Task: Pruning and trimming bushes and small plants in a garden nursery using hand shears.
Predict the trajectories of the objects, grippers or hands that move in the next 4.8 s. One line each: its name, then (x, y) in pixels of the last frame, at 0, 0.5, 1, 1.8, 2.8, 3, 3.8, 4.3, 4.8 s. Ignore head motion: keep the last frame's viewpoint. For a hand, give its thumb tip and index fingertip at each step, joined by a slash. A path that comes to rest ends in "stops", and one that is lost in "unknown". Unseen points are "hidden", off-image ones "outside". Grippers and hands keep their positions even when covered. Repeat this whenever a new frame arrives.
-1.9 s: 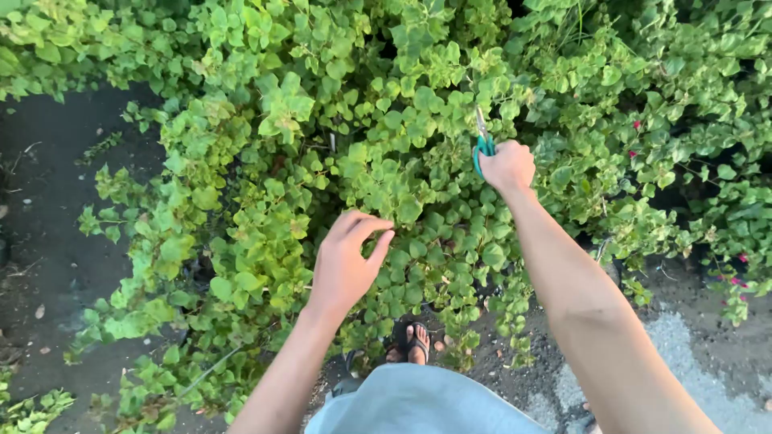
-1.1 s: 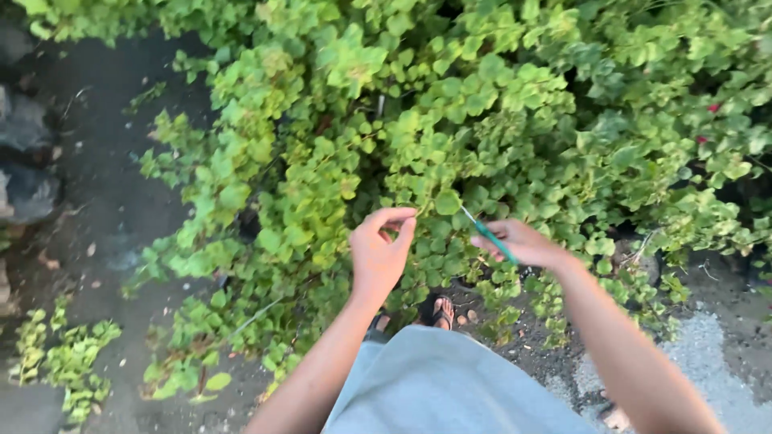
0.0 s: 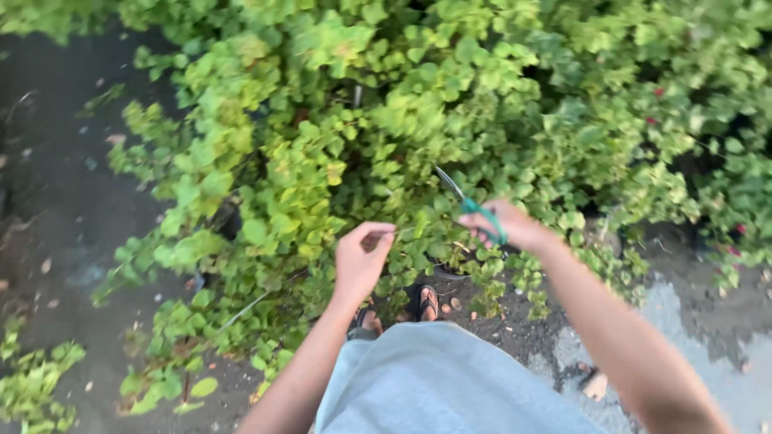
green-handled shears: (470, 207) (490, 313) (541, 349) (504, 272) (515, 270) (521, 265) (562, 325) (597, 309) (584, 277)
small leafy sprig: hidden hidden hidden (479, 282) (488, 271) (506, 282) (480, 305) (494, 286) (494, 286)
left hand: (390, 238)/(392, 230) (437, 256)/(437, 253) (468, 302)/(457, 304) (470, 298)/(463, 294) (468, 282)/(461, 281) (485, 290)/(477, 286) (473, 313)/(463, 311) (531, 314)/(516, 307) (547, 305)/(535, 305)
right hand: (460, 220)/(474, 232) (478, 318)/(475, 332) (526, 351)/(527, 369) (491, 274)/(518, 286) (507, 274)/(516, 287) (516, 267)/(517, 283) (555, 330)/(559, 343) (596, 323)/(597, 332) (582, 281)/(601, 295)

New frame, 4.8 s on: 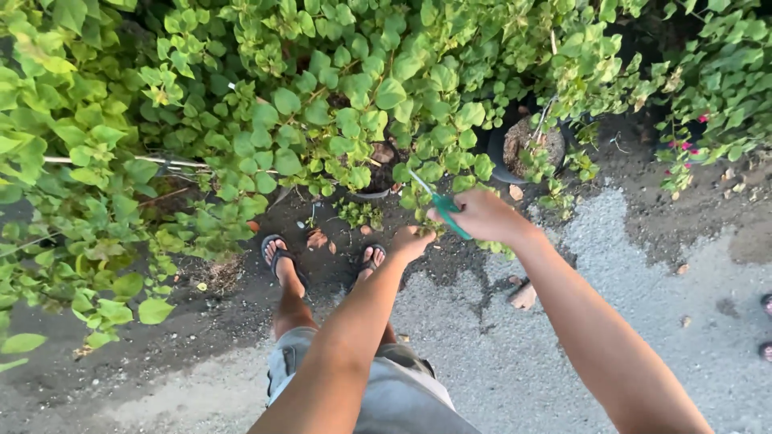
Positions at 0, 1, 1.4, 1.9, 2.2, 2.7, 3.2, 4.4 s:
green-handled shears: (440, 204) (386, 202) (391, 250) (320, 258) (279, 237) (251, 214) (247, 212) (248, 345)
left hand: (434, 233)/(426, 233) (358, 230)/(351, 236) (333, 248)/(326, 254) (254, 240)/(242, 222) (217, 246)/(209, 249) (226, 249)/(223, 250) (213, 246)/(209, 247) (195, 351)/(194, 340)
right hand: (434, 209)/(464, 226) (377, 208)/(402, 216) (379, 257)/(391, 273) (311, 268)/(334, 282) (264, 239)/(293, 255) (235, 219)/(273, 234) (233, 220)/(268, 238) (235, 352)/(249, 362)

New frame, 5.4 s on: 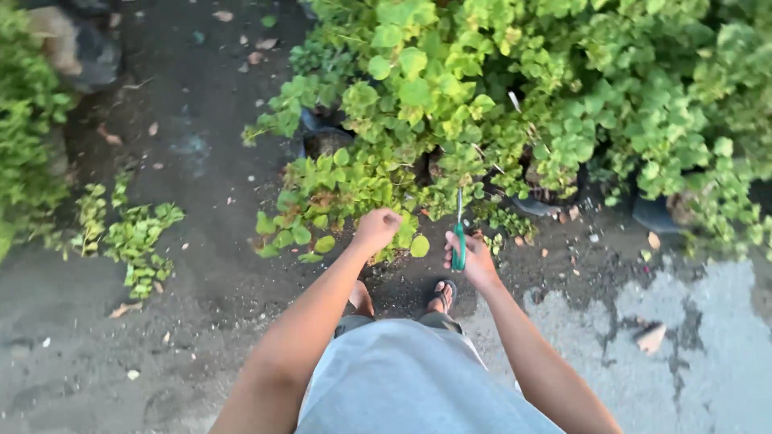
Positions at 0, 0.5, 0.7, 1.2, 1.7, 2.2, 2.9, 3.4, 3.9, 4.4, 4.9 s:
green-handled shears: (458, 233) (524, 212) (522, 180) (501, 159) (476, 153) (477, 157) (468, 169) (466, 173) (469, 221) (474, 247) (484, 241)
leafy branch cutting: hidden hidden hidden hidden hidden (447, 169) (442, 173) (445, 185) (431, 197) (439, 223) (450, 222)
left hand: (397, 224)/(399, 221) (442, 194)/(442, 197) (445, 185)/(445, 185) (461, 178)/(443, 179) (446, 181)/(439, 183) (442, 180)/(439, 181) (432, 184)/(431, 187) (424, 189)/(426, 190) (418, 206)/(413, 206) (431, 247)/(426, 244) (434, 242)/(432, 236)
right hand: (450, 236)/(447, 252) (534, 204)/(514, 218) (531, 167)/(517, 182) (498, 165)/(509, 179) (465, 156)/(489, 166) (465, 162)/(490, 171) (457, 173)/(475, 183) (459, 182)/(475, 190) (458, 222)/(464, 235) (464, 251)/(469, 265) (476, 243)/(478, 259)

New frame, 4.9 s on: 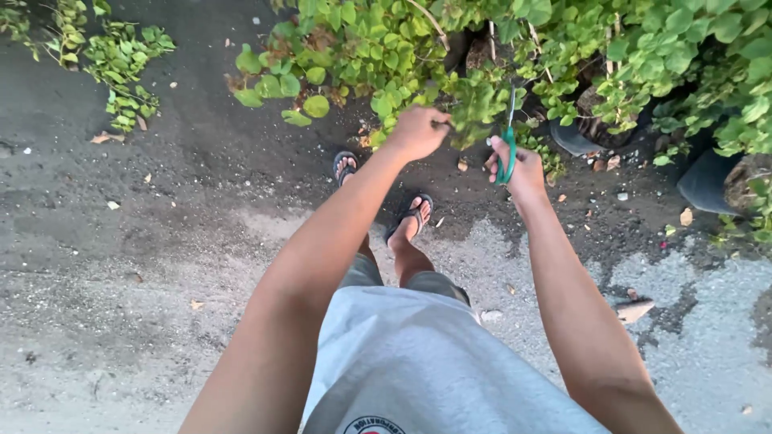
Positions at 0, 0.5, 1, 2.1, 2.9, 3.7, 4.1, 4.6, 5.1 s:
green-handled shears: (509, 136) (444, 83) (404, 54) (384, 19) (365, 49) (619, 67) (712, 41) (491, 99) (360, 119)
left hand: (446, 128)/(446, 123) (352, 71)/(344, 50) (344, 13)/outside (306, 11)/(309, 22) (299, 10)/(297, 28) (565, 68)/(558, 14) (588, 42)/(587, 41) (371, 109)/(373, 110) (295, 129)/(296, 129)
right hand: (497, 136)/(493, 159) (426, 98)/(434, 112) (390, 59)/(401, 88) outside/(379, 43) (353, 43)/(359, 66) (607, 64)/(579, 91) (685, 50)/(677, 81) (478, 111)/(478, 132) (351, 123)/(369, 154)

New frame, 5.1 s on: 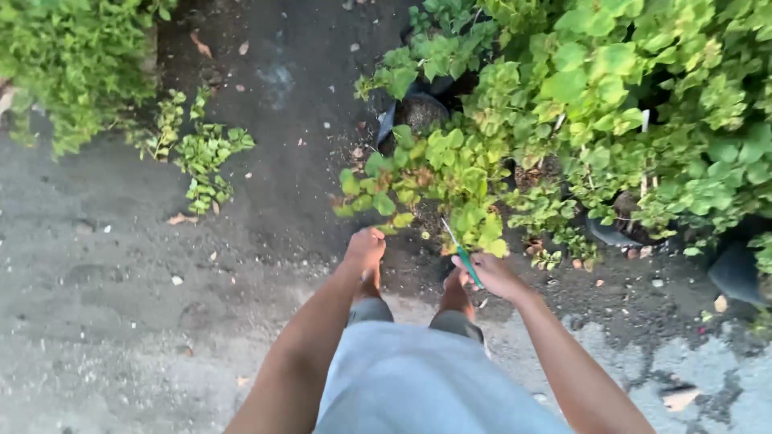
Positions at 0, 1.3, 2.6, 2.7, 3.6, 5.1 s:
green-handled shears: (462, 253) (376, 136) outside outside outside outside
left hand: (385, 244)/(384, 242) (249, 185)/(251, 190) outside outside outside outside
right hand: (457, 259)/(467, 281) (361, 148)/(366, 167) outside outside outside outside/(452, 7)

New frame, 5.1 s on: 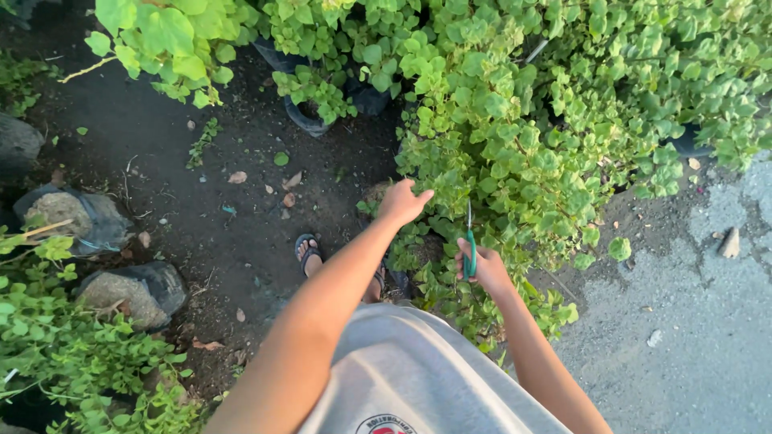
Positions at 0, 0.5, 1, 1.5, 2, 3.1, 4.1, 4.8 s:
green-handled shears: (469, 241) (466, 225) (451, 212) (432, 218) (438, 230) (365, 107) (325, 67) (279, 63)
left hand: (431, 193)/(413, 180) (437, 197)/(427, 198) (402, 199)/(396, 200) (382, 207)/(377, 205) (359, 209)/(349, 216) (306, 77)/(302, 60) (256, 22)/(253, 23) (224, 74)/(222, 68)
right hand: (464, 240)/(458, 258) (458, 223)/(480, 247) (444, 204)/(449, 232) (422, 212)/(429, 231) (432, 230)/(436, 248) (356, 106)/(358, 133) (319, 58)/(325, 96) (267, 56)/(283, 92)

